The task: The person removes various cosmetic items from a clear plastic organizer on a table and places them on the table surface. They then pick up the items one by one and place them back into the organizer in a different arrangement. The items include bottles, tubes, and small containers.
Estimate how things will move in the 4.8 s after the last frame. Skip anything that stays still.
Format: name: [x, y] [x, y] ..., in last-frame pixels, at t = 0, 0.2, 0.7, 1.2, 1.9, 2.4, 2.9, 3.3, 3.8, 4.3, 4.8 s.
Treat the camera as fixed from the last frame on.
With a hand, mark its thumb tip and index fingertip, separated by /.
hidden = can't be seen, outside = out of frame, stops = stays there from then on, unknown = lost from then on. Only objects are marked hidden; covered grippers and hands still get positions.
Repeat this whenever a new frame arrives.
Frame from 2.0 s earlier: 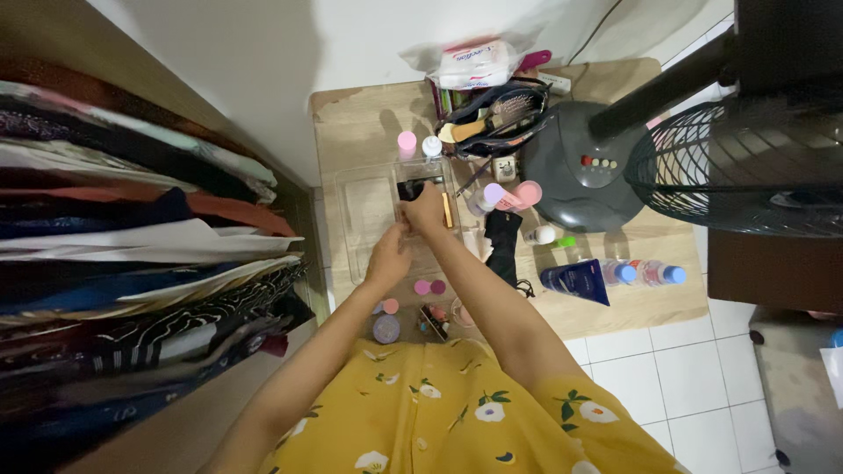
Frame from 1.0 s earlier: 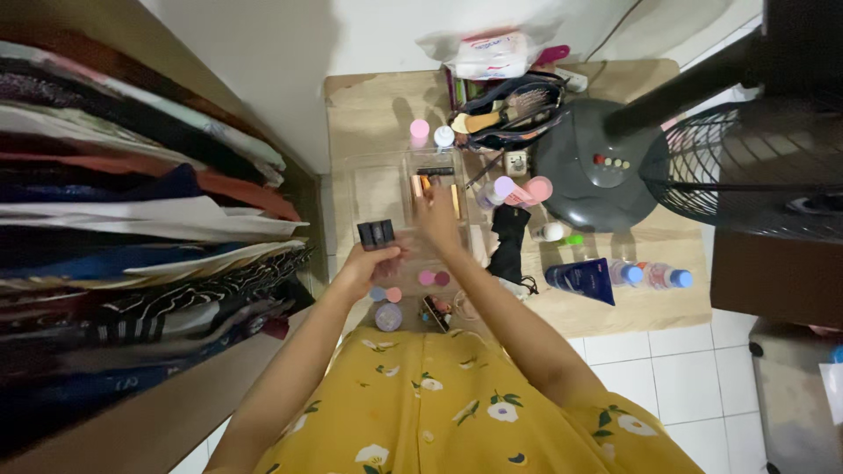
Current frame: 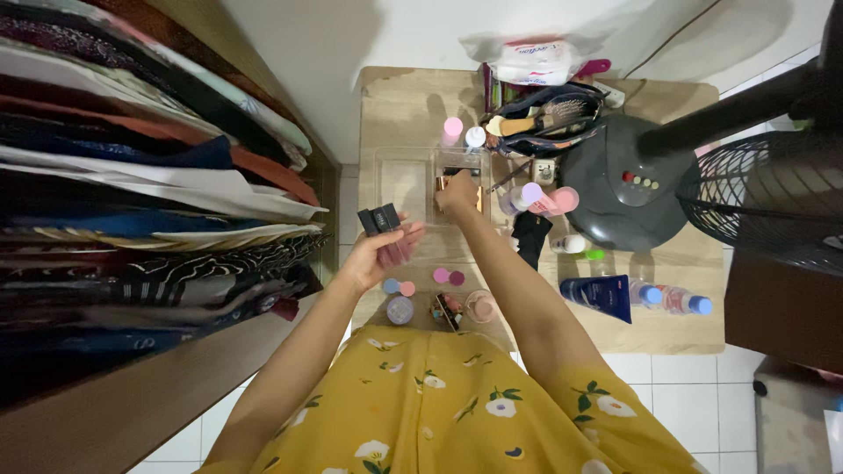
bunch of black-capped lip tints: [385, 232] [386, 233] [401, 230] [446, 262] [516, 292] [506, 293] [507, 290] hidden hidden hidden [486, 284]
bunch of rose-gold lip gloss tubes: [444, 192] [444, 193] [461, 202] [530, 287] [539, 267] [545, 254] [540, 260] [545, 267] stops
slim black cosmetic tube: [461, 171] [461, 171] [461, 171] [461, 171] [461, 171] [461, 171] [461, 171] [461, 171] [461, 171] [476, 186] [495, 203]
left hand: [400, 233]/[405, 215] [400, 234]/[404, 218] [412, 225]/[418, 221] [457, 257]/[461, 260] [502, 305]/[503, 284] [488, 294]/[496, 274] [491, 304]/[499, 271] [499, 293]/[508, 262] [490, 298]/[498, 259] [483, 298]/[493, 263] [481, 310]/[486, 273]
right hand: [439, 196]/[460, 180] [443, 196]/[450, 191] [452, 195]/[451, 191] [529, 276]/[535, 273] [542, 266]/[565, 257] [544, 258]/[562, 256] [538, 265]/[560, 253] [468, 216]/[464, 206] [451, 187]/[448, 173] [449, 178]/[447, 174] [494, 212]/[500, 204]

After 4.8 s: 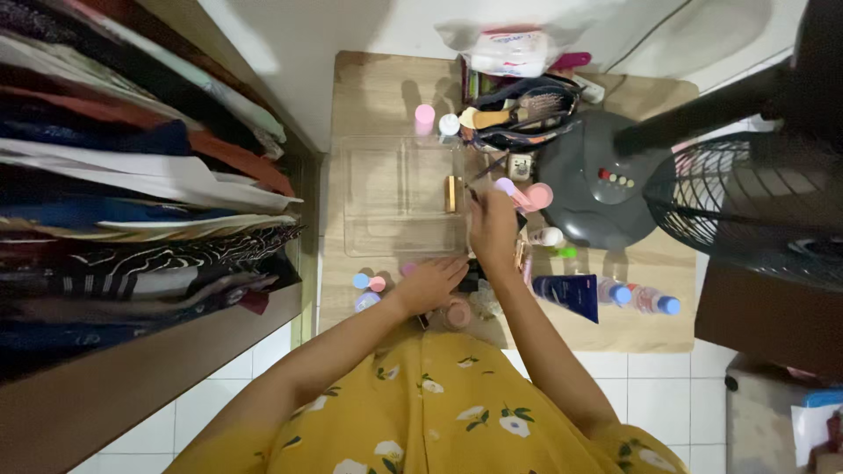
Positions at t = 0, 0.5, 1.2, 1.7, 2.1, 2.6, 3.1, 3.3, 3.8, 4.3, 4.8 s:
slim black cosmetic tube: [474, 196] [535, 266] hidden hidden hidden hidden hidden hidden hidden hidden hidden
gold lipstick: [450, 194] [450, 194] [450, 194] [450, 194] [460, 177] [452, 172] [538, 307] [551, 319] [552, 310] hidden hidden
left hand: [459, 304]/[464, 266] [418, 210]/[417, 210] [427, 207]/[426, 201] [426, 183]/[423, 183] [440, 201]/[437, 184] [436, 220]/[448, 198] [486, 241]/[479, 223] [519, 252]/[517, 226] [551, 274]/[546, 234] [537, 274]/[537, 245] [544, 316]/[544, 269]
right hand: [472, 205]/[478, 197] [531, 270]/[547, 260] [529, 271]/[547, 255] [472, 241]/[475, 228] [442, 197]/[451, 182] [444, 190]/[462, 175] [535, 315]/[548, 313] [549, 333]/[557, 332] [554, 319]/[569, 323] [548, 289]/[546, 294] [558, 313]/[550, 310]

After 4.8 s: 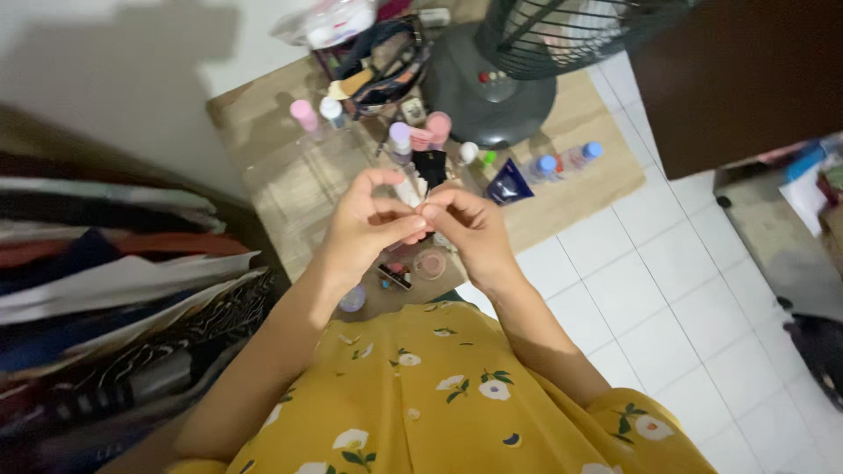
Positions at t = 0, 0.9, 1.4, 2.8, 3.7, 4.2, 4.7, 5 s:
lavender-capped bottle: [399, 137] [399, 137] [399, 137] [406, 129] [244, 184] [230, 192] [255, 204] [257, 196]
dark blue tube: [508, 184] [508, 184] [508, 184] [508, 184] [491, 183] [464, 185] [233, 158] [219, 173]
left hand: [418, 219]/[403, 181] [350, 210]/[349, 204] [311, 205]/[313, 206] [302, 232]/[297, 227] [269, 205]/[253, 190] [256, 202]/[231, 191] [269, 212]/[243, 198] [269, 209]/[238, 195]
right hand: [429, 210]/[421, 212] [588, 182]/[591, 185] [585, 159]/[590, 164] [404, 138]/[401, 119] [504, 192]/[519, 188] [488, 177]/[494, 179] [244, 144]/[229, 137] [218, 158]/[209, 152]

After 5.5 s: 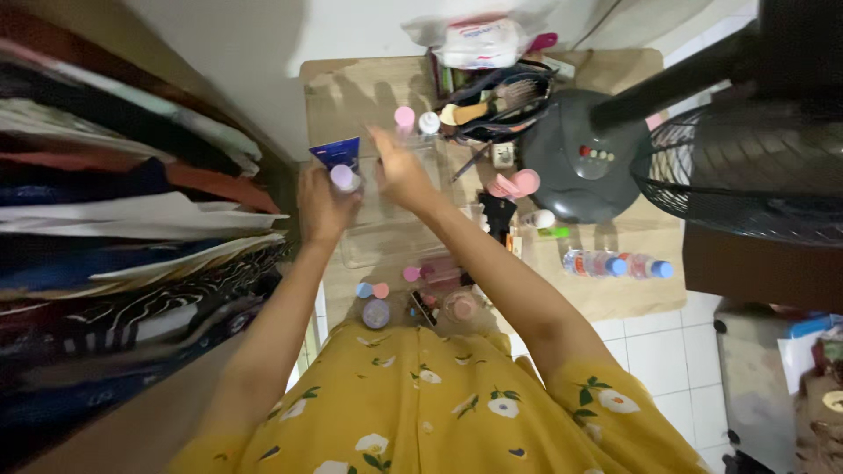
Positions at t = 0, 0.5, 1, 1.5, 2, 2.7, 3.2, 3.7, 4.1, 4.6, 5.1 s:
pink tube with red cap: [504, 186] [505, 181] [508, 175] [486, 190] [470, 200] [425, 178] [381, 185] [367, 191] [366, 189] [367, 194] [368, 198]
small white-capped bottle with blue label: [428, 125] [428, 125] [428, 125] [441, 116] [442, 115] [388, 160] [356, 197] [350, 199] [349, 198] hidden hidden
peach-pink bottle with wide cap: [526, 182] [526, 182] [526, 182] [526, 182] [526, 182] [526, 182] [526, 182] [526, 182] [526, 182] [516, 177] [463, 165]
left hand: [358, 196]/[332, 177] [358, 201]/[330, 180] [384, 141]/[381, 131] [432, 105]/[435, 103] [438, 119]/[440, 105] [387, 162]/[387, 156] [356, 207]/[347, 202] [351, 215]/[343, 196] [347, 204]/[339, 193] [376, 200]/[375, 184] [376, 210]/[371, 206]
right hand: [380, 164]/[370, 134] [510, 180]/[512, 174] [521, 177]/[522, 177] [515, 187]/[513, 191] [496, 197]/[495, 200] [436, 167]/[445, 171] [387, 177]/[391, 175] [365, 190]/[366, 186] [373, 188]/[368, 184] [520, 178]/[532, 164] [466, 179]/[475, 145]

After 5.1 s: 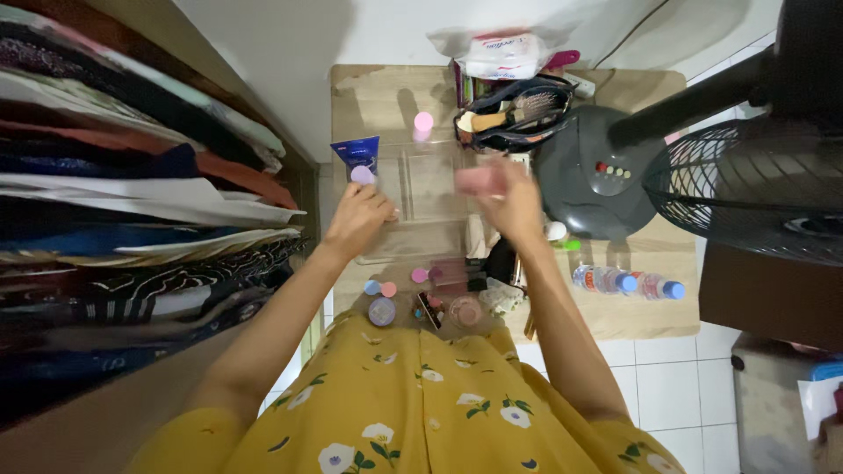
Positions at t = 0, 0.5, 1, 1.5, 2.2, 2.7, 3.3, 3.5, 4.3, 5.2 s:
peach-pink bottle with wide cap: [479, 180] [389, 186] [397, 182] stops
slim bottle with light pink cap: [423, 125] [423, 125] [422, 125] [418, 129] [395, 146] stops
small clear bottle with round white cap: [555, 232] [555, 232] [555, 232] [555, 232] [555, 232] [549, 230] [535, 207] [475, 195] [425, 192] [385, 191]
left hand: [392, 218]/[388, 214] [378, 212]/[374, 208] [378, 213]/[372, 209] [371, 213]/[372, 204] [376, 217]/[375, 203] [403, 190]/[410, 166] [405, 164]/[408, 162] [404, 182]/[413, 178] [406, 184]/[403, 179] [376, 221]/[388, 212]
right hand: [481, 194]/[493, 161] [387, 200]/[383, 188] [431, 139]/[426, 107] [429, 140]/[423, 123] [420, 180]/[405, 146] [550, 229]/[558, 215] [533, 210]/[552, 195] [474, 202]/[490, 183] [421, 204]/[428, 181] [388, 202]/[378, 189]

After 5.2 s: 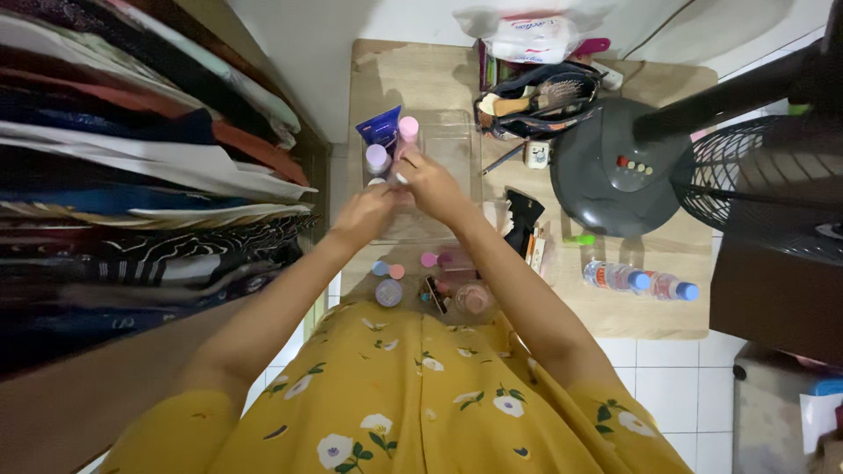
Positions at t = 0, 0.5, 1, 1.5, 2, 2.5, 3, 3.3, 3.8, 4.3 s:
small cream-white cloth: [500, 227] [500, 227] [500, 227] [500, 227] [500, 227] [495, 215] [494, 212] [471, 222] [436, 238] [420, 170]
left hand: [392, 205]/[404, 198] [403, 198]/[396, 189] [405, 208]/[403, 193] [406, 215]/[404, 208] [386, 228]/[382, 216] [388, 233]/[381, 222] [456, 238]/[458, 220] [472, 238]/[465, 210] [436, 243]/[436, 226] [392, 205]/[391, 186]
right hand: [405, 187]/[396, 173] [396, 193]/[386, 172] [518, 205]/[514, 197] [608, 312]/[607, 301] [549, 286]/[550, 276] [491, 231]/[503, 209] [494, 220]/[497, 208] [481, 221]/[480, 209] [456, 227]/[444, 223] [429, 173]/[431, 157]

